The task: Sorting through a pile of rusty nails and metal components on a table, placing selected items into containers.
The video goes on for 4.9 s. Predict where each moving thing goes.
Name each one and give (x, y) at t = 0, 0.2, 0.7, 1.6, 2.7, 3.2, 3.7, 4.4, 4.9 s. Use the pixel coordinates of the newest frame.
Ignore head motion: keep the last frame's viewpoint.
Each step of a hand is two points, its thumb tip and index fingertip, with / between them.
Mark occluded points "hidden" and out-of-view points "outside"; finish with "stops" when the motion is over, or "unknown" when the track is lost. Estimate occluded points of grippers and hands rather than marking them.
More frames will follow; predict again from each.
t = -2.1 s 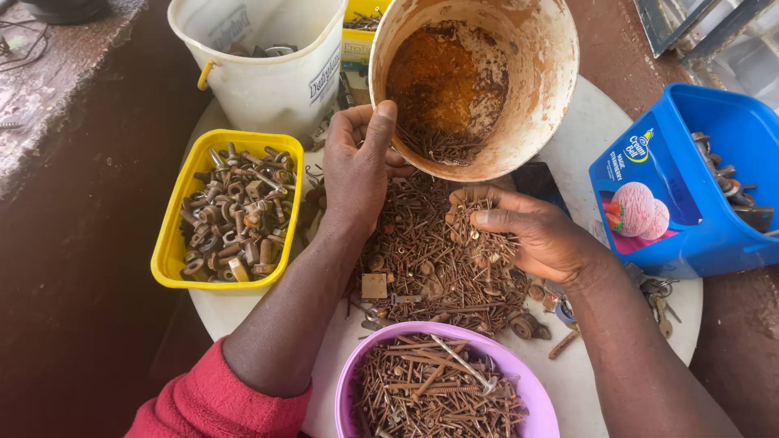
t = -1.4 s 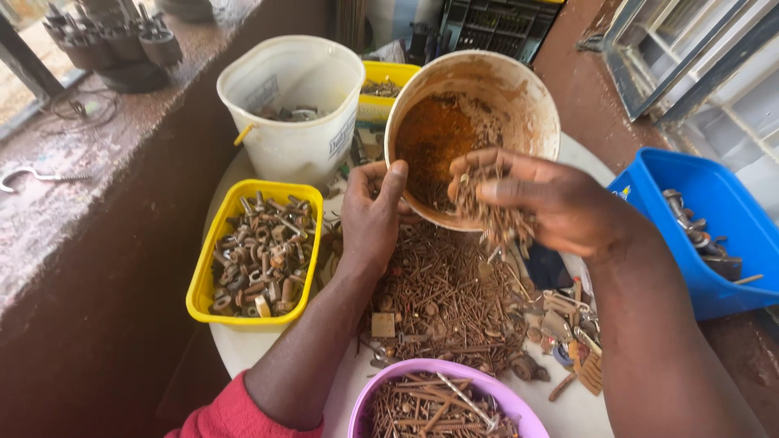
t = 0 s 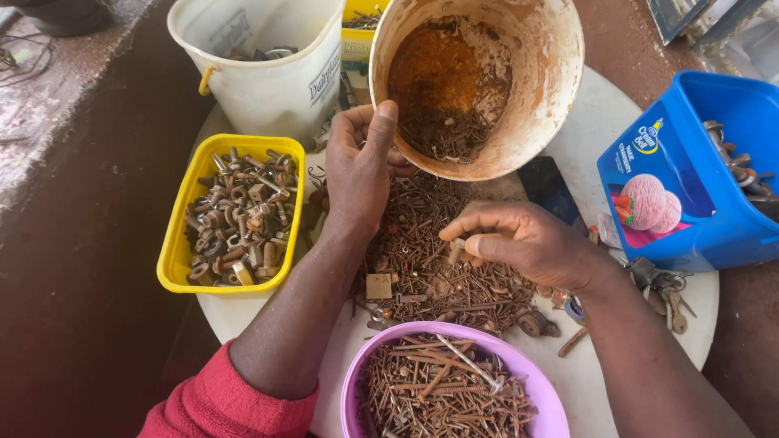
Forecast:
small metal bolt: (456, 251) (458, 259) (456, 279) hidden hidden hidden hidden hidden hidden
handful of rusty nails and washers: hidden hidden hidden hidden hidden hidden (448, 229) (454, 224) (471, 228)
right hand: (467, 247)/(446, 242) (471, 248)/(447, 248) (464, 276)/(455, 272) (438, 264)/(422, 242) (420, 270)/(416, 187) (442, 269)/(435, 191) (438, 269)/(437, 202) (444, 250)/(428, 192) (468, 206)/(443, 198)

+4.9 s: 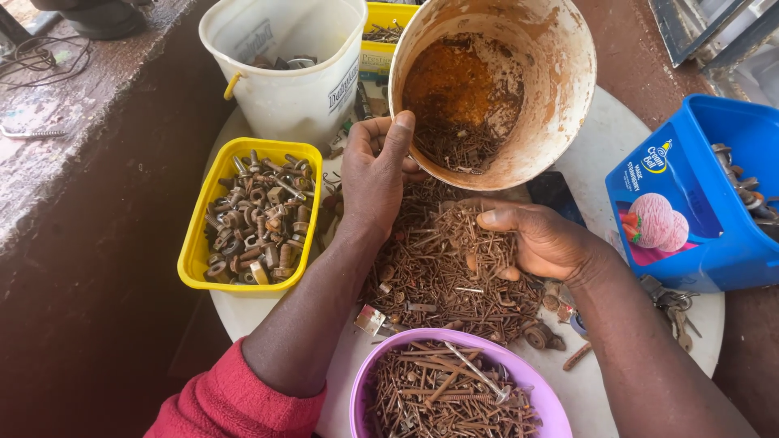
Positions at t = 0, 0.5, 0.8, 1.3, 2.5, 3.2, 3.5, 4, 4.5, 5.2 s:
flat metal bracket with holes: hidden hidden hidden hidden hidden (450, 250) (444, 241) (466, 241) (455, 239) (455, 227)
right hand: (477, 219)/(453, 210) (477, 216)/(441, 221) (473, 236)/(444, 223) (484, 258)/(450, 228) (494, 252)/(456, 219) (471, 254)/(448, 218) (460, 243)/(445, 233) (470, 233)/(445, 221) (447, 240)/(437, 241) (459, 226)/(444, 220)

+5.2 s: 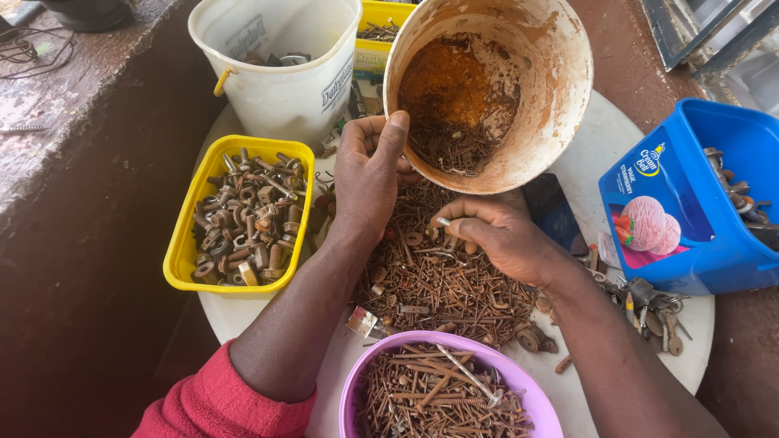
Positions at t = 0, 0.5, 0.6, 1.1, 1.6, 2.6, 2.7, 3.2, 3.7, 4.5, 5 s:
rust-stained white bucket: (487, 91) (489, 93) (488, 93) (490, 86) (497, 79) (485, 93) (486, 92) (486, 94) (487, 92) (483, 86) (487, 83)
flat metal bracket with holes: (450, 227) (427, 238) (426, 230) (363, 235) (247, 187) stops
handful of rusty nails: hidden hidden hidden hidden hidden (467, 247) (466, 247) (469, 254) (481, 235) hidden hidden
left hand: (403, 116)/(395, 126) (404, 117)/(396, 126) (402, 118)/(396, 126) (399, 121)/(394, 129) (377, 115)/(368, 119) (398, 115)/(393, 123) stops
right hand: (455, 226)/(439, 221) (417, 243)/(414, 234) (431, 241)/(426, 234) (360, 246)/(353, 245) (350, 161)/(322, 145) (454, 255)/(435, 231) (453, 258)/(437, 231) (455, 270)/(439, 242) (476, 259)/(463, 227) (489, 62)/(484, 28) (433, 255)/(429, 228)

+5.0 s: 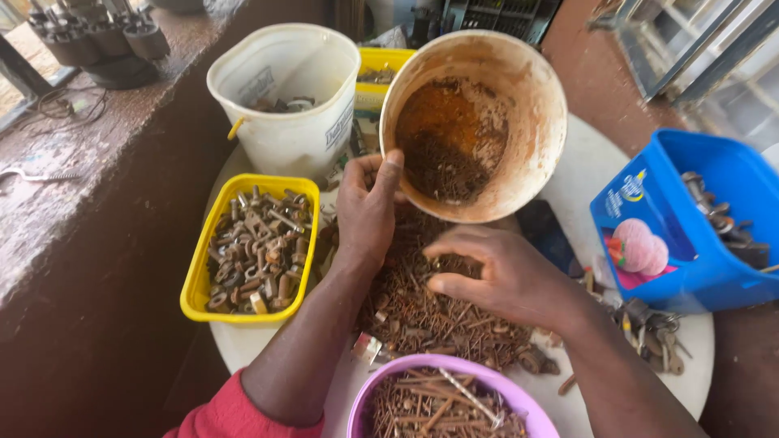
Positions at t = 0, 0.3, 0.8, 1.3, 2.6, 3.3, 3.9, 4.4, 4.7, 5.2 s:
handful of rusty nails: hidden hidden hidden hidden hidden (445, 272) (463, 263) (462, 181) hidden hidden
right hand: (430, 285)/(425, 259) (416, 303)/(404, 269) (449, 271)/(443, 241) (449, 263)/(432, 250) (429, 303)/(422, 241) (437, 289)/(418, 252) (467, 284)/(449, 255) (460, 190)/(444, 166) (413, 90)/(430, 87) (518, 127)/(493, 107)

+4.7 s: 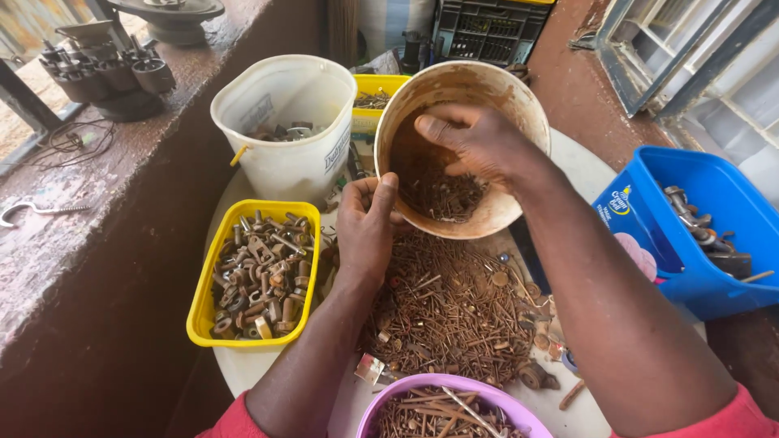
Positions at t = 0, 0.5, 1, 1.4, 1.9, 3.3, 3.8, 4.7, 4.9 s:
right hand: (412, 119)/(426, 115) (511, 152)/(487, 134) (416, 301)/(404, 273) (443, 305)/(426, 283) (384, 333)/(377, 262) (469, 274)/(456, 265) (492, 294)/(471, 274) (422, 337)/(425, 270) (433, 329)/(420, 278)

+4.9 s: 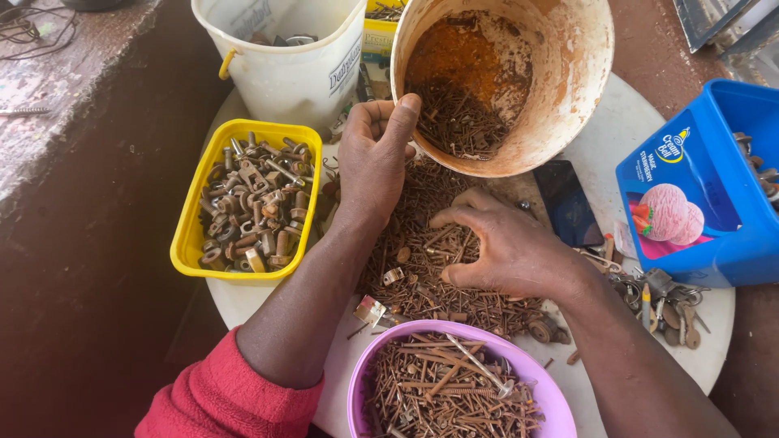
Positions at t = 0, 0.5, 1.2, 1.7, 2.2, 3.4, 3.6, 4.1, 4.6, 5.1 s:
rust-stained white bucket: (502, 73) (501, 73) (502, 69) (496, 56) (486, 55) (494, 67) (489, 65) (492, 68) (493, 65) (492, 55)
handful of rusty nails: hidden hidden (476, 232) (494, 194) hidden hidden hidden hidden hidden hidden
right hand: (441, 273)/(430, 219) (433, 244)/(431, 213) (451, 258)/(442, 229) (482, 234)/(464, 197) (493, 15)/(473, 8) (455, 127)/(414, 106) (487, 125)/(460, 115) (503, 121)/(501, 140) (514, 154)/(490, 181) (402, 256)/(388, 229)

